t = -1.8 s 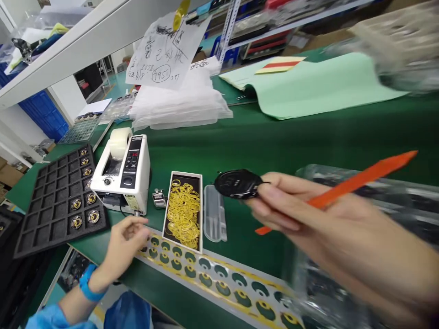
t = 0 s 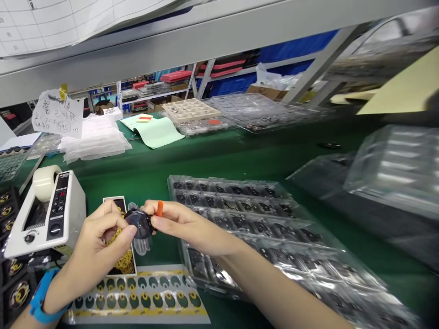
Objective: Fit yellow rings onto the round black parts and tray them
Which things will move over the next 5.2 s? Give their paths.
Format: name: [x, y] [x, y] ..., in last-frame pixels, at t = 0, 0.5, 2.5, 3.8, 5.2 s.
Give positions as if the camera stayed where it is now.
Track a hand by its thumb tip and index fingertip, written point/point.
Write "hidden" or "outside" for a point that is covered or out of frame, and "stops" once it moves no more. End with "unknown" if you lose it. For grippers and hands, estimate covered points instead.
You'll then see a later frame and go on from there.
orange plastic pry stick: [160, 208] [158, 205] [202, 232] [181, 232] [146, 233]
round black part: [139, 224] [137, 217] [198, 169] stops
round black part: hidden hidden [61, 239] [122, 207] [125, 221]
yellow ring: hidden hidden [60, 237] [122, 209] [125, 219]
left hand: [131, 224]/[124, 246] [104, 207]/[104, 216] [37, 244]/[39, 220] [121, 212]/[119, 189] [130, 231]/[135, 204]
right hand: [147, 217]/[149, 230] [150, 214]/[148, 225] [213, 216]/[152, 239] [143, 216]/[129, 216] [137, 212]/[132, 218]

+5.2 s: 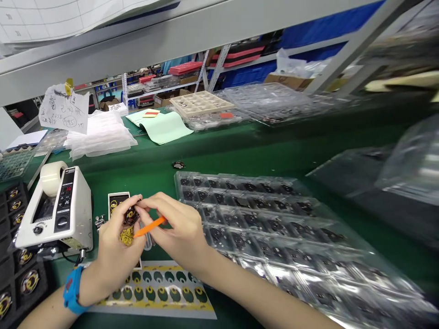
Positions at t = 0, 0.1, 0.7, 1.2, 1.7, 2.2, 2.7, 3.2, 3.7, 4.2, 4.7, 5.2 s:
orange plastic pry stick: [151, 227] [151, 226] [136, 210] [226, 173] [237, 205] [218, 243] [189, 193] [175, 199] [163, 208] [158, 213] [159, 201] [181, 261]
round black part: [130, 216] [132, 216] [92, 187] [94, 189] [113, 194] [124, 200] [141, 213] [143, 213] [143, 214] [139, 214] [140, 215] [134, 213]
small dark flat insert: hidden hidden hidden hidden hidden [217, 229] [154, 209] [147, 214] [145, 215] [140, 214] [141, 214] hidden
yellow ring: [130, 214] [132, 214] [122, 207] hidden hidden hidden hidden hidden hidden hidden hidden hidden
left hand: [135, 225]/[140, 199] [136, 225]/[141, 199] [106, 193]/[93, 174] [100, 188]/[94, 177] [120, 193]/[115, 183] [132, 201]/[128, 190] [151, 221]/[146, 199] [147, 225]/[145, 195] [149, 223]/[150, 199] [144, 213]/[141, 203] [145, 215]/[143, 207] [142, 210]/[130, 213]
right hand: [142, 206]/[138, 212] [145, 208]/[142, 217] [135, 213]/[137, 215] [219, 177]/[215, 183] [241, 207]/[236, 210] [228, 233]/[222, 239] [156, 204]/[158, 214] [152, 208]/[155, 220] [153, 207]/[151, 217] [153, 208]/[149, 213] [147, 209]/[156, 219] [157, 226]/[145, 228]

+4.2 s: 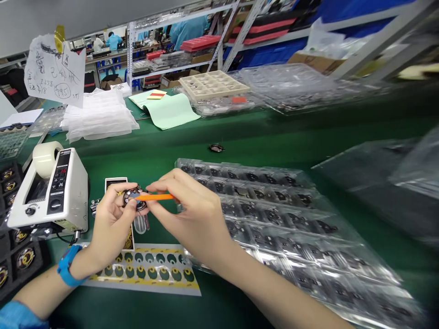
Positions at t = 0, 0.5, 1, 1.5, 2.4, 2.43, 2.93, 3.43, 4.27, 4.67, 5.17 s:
orange plastic pry stick: [156, 197] [157, 185] [176, 247] [166, 228] [188, 226] [192, 221] [179, 256] [179, 237] hidden hidden [170, 179]
round black part: [135, 198] [136, 199] [129, 197] [131, 199] [132, 204] [132, 204] [128, 214] [129, 203] hidden hidden [138, 189]
piece of clear tape: hidden hidden hidden hidden hidden hidden hidden hidden hidden [44, 232] [140, 205]
left hand: [141, 198]/[138, 188] [141, 199]/[140, 191] [138, 194]/[126, 197] [135, 204]/[140, 191] [141, 198]/[129, 197] [141, 198]/[129, 198] [135, 214]/[136, 212] [140, 203]/[137, 208] [73, 242]/[88, 237] [50, 233]/[52, 246] [131, 213]/[120, 240]
right hand: [151, 193]/[145, 197] [144, 193]/[153, 204] [153, 211]/[140, 212] [146, 202]/[138, 203] [159, 192]/[155, 191] [157, 191]/[154, 192] [146, 214]/[147, 225] [144, 207]/[155, 220] unknown

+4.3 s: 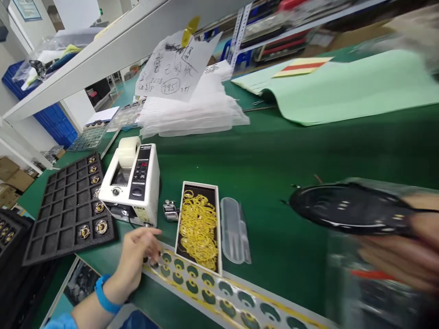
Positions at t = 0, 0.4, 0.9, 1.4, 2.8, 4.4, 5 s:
orange plastic pry stick: hidden hidden [410, 205] outside [416, 238] [340, 194] hidden
round black part: hidden hidden [231, 199] [236, 216] [235, 229] [257, 159] [257, 159]
round black part: [84, 232] [84, 232] [84, 232] [84, 232] [84, 232] [75, 237] [246, 186]
piece of clear tape: hidden [126, 210] [305, 227] [304, 230] [272, 236] hidden hidden
left hand: [152, 229]/[162, 232] [133, 213]/[132, 225] [286, 232]/[248, 257] [294, 224]/[247, 245] [316, 262]/[338, 239] [89, 223]/[89, 228] [234, 180]/[244, 157]

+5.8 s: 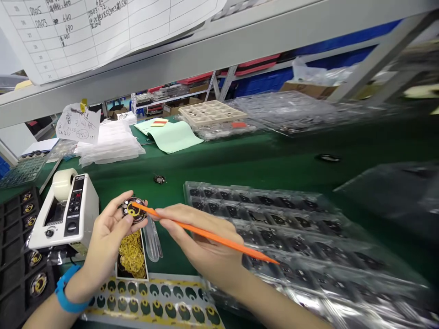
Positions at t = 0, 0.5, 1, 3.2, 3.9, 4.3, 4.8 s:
orange plastic pry stick: [204, 233] [168, 256] [238, 221] [182, 248] stops
round black part: [134, 210] [131, 212] [132, 218] [138, 310] [143, 310] stops
left hand: [135, 211]/[133, 192] [134, 211]/[135, 194] [142, 215]/[139, 202] outside/[149, 319] stops
right hand: [163, 218]/[151, 219] [152, 236]/[139, 232] [189, 202]/[175, 208] outside outside outside outside

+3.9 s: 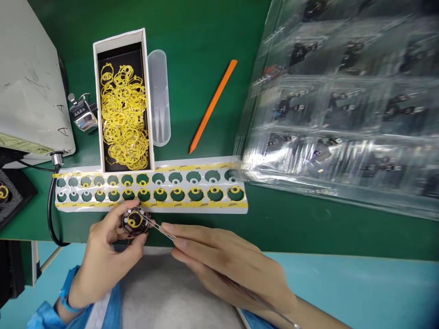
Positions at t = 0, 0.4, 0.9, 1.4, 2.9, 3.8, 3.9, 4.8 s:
metal tweezers: [216, 271] [219, 273] [222, 271] [222, 268] [222, 252] [223, 236] [224, 237] [230, 248]
left hand: [143, 235]/[140, 203] [144, 235]/[141, 202] [143, 235]/[141, 203] [140, 236]/[143, 203] [141, 239]/[149, 205] [139, 240]/[155, 210] stops
right hand: [175, 247]/[169, 246] [173, 247]/[168, 247] [173, 247]/[164, 245] [175, 248]/[168, 245] [175, 238]/[167, 239] [180, 234]/[172, 228] [180, 236]/[169, 228] [179, 238]/[172, 237]

